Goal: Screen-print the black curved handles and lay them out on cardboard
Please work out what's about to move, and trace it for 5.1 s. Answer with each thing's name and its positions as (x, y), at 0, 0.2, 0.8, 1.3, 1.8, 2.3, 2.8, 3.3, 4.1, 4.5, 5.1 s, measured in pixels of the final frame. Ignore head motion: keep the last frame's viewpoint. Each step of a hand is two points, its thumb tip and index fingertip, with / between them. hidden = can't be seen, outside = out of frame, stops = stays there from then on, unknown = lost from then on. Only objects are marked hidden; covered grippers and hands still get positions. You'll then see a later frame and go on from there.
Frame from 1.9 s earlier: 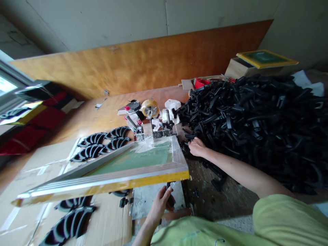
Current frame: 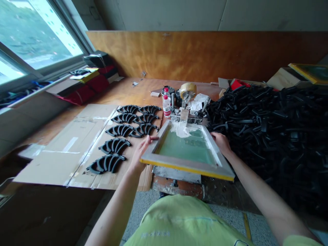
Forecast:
yellow-edged screen-printing frame: (184, 147) (182, 155) (181, 154) (181, 154) (182, 153) (191, 121) (191, 121) (191, 121) (191, 121) (184, 144) (181, 154)
small wooden squeegee: (184, 116) (184, 116) (184, 132) (181, 138) (183, 119) (183, 112) (183, 112) (183, 112) (183, 112) (183, 112) (177, 140)
black curved handle: hidden hidden hidden hidden hidden (186, 142) (137, 160) (137, 160) hidden hidden (138, 158)
left hand: (150, 137)/(158, 138) (159, 156)/(158, 150) (161, 158)/(160, 154) (161, 158)/(160, 154) (155, 149)/(158, 147) (155, 123)/(162, 122) (142, 157)/(146, 163) (138, 156)/(143, 164) (145, 132)/(149, 133) (148, 133)/(159, 133) (160, 157)/(159, 152)
right hand: (209, 132)/(206, 131) (193, 127)/(192, 116) (186, 134)/(185, 133) (187, 140)/(184, 141) (190, 119)/(190, 110) (191, 144)/(189, 140) (205, 154)/(203, 153) unknown

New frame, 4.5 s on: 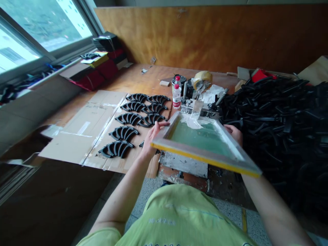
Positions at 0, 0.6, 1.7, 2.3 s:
yellow-edged screen-printing frame: (197, 138) (190, 148) (211, 114) (211, 115)
small wooden squeegee: (197, 108) (191, 134) (199, 102) (199, 102)
black curved handle: hidden hidden (195, 136) (164, 154)
left hand: (160, 124)/(169, 125) (168, 148)/(166, 143) (163, 106)/(172, 105) (157, 150)/(165, 155)

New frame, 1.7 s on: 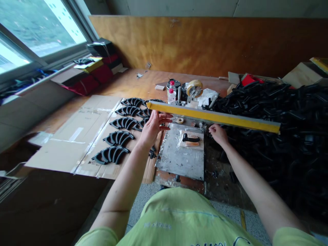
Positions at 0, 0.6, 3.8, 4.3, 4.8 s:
white wiping cloth: hidden hidden (226, 116) (178, 167) (172, 173)
black curved handle: (190, 139) (160, 157) (173, 165) (168, 176) (170, 180)
left hand: (157, 110)/(166, 109) (152, 154)/(161, 159) (180, 158)/(179, 163) (170, 175)/(169, 180) (170, 176)/(171, 178)
right hand: (209, 128)/(209, 128) (158, 160)/(157, 157) (231, 114)/(229, 115) (174, 165)/(173, 161) (167, 169)/(171, 166)

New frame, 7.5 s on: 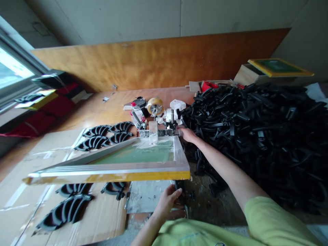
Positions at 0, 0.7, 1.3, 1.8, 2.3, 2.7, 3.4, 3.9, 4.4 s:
yellow-edged screen-printing frame: (136, 157) (136, 157) (136, 157) (136, 157) (135, 161) (151, 182) (154, 178) (153, 180) (138, 168)
small wooden squeegee: (153, 128) (153, 128) (153, 128) (153, 128) (153, 128) (153, 128) (147, 164) (143, 172) (137, 138)
black curved handle: hidden (184, 151) (159, 161) (159, 165) (160, 162) hidden hidden hidden hidden
left hand: (182, 188)/(181, 189) (144, 200)/(148, 195) (126, 203)/(133, 196) (108, 177)/(116, 168) (76, 160)/(104, 152) (125, 188)/(127, 176) (130, 186)/(132, 176) (128, 186)/(130, 176) (87, 168)/(107, 160)
right hand: (183, 134)/(177, 129) (186, 147)/(186, 143) (159, 166)/(158, 156) (150, 176)/(148, 163) (179, 173)/(174, 171) (157, 144)/(155, 132) (155, 162)/(155, 162) (156, 165)/(155, 165) (180, 134)/(180, 132)

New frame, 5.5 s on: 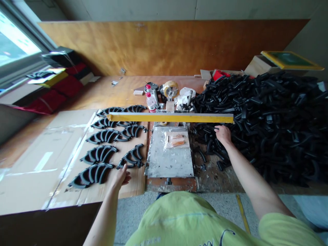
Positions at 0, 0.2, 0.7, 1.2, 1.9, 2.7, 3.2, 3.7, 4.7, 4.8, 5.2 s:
yellow-edged screen-printing frame: (171, 118) (171, 118) (175, 118) (173, 147) (172, 152) (170, 153) (171, 118) (171, 118) (171, 118) (173, 118) (171, 152)
small wooden squeegee: (170, 107) (170, 107) (170, 107) (170, 107) (168, 140) (169, 116) (170, 106) stops
black curved handle: hidden (180, 139) (173, 139) hidden hidden hidden (174, 139) (123, 179) (121, 175) stops
left hand: (129, 163)/(129, 172) (133, 151)/(135, 155) (131, 115)/(142, 115) (135, 142)/(145, 140) (150, 156)/(149, 151) (141, 149)/(146, 146) (145, 128)/(151, 128) (126, 175)/(132, 176) (128, 125)/(138, 123) (127, 116)/(142, 116) (146, 151)/(146, 145)
right hand: (214, 130)/(212, 129) (190, 138)/(186, 137) (176, 140)/(172, 136) unknown

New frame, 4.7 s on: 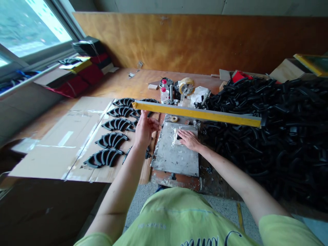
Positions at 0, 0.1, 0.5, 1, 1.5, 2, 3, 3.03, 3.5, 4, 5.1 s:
yellow-edged screen-printing frame: (192, 115) (192, 114) (181, 148) (180, 148) (180, 148) (192, 116) (193, 115) (193, 115) (193, 115) (184, 141) (181, 149)
small wooden squeegee: (186, 103) (186, 103) (186, 103) (180, 136) (179, 129) (184, 104) (184, 104) (184, 104) (184, 104) (184, 104) (176, 133)
black curved handle: (181, 137) (181, 137) hidden hidden hidden (185, 137) (130, 164) (130, 164) hidden hidden (129, 165)
black curved handle: hidden hidden hidden hidden hidden hidden (210, 127) (212, 127) (185, 137) hidden hidden
left hand: (144, 115)/(153, 116) (145, 107)/(158, 109) (157, 144)/(156, 138) (159, 148)/(157, 142) (159, 147)/(156, 142) (148, 109)/(159, 110) (132, 161)/(136, 168) (132, 160)/(136, 168) (144, 116)/(150, 117) (147, 133)/(155, 132) (158, 151)/(156, 146)
right hand: (180, 140)/(176, 134) (181, 141)/(178, 134) (197, 121)/(198, 112) (184, 136)/(183, 137) (182, 133)/(179, 130) (201, 126)/(201, 124) (210, 132)/(210, 127) (211, 131)/(210, 127) (187, 138)/(186, 137) (205, 129)/(201, 126) (181, 135)/(179, 132)

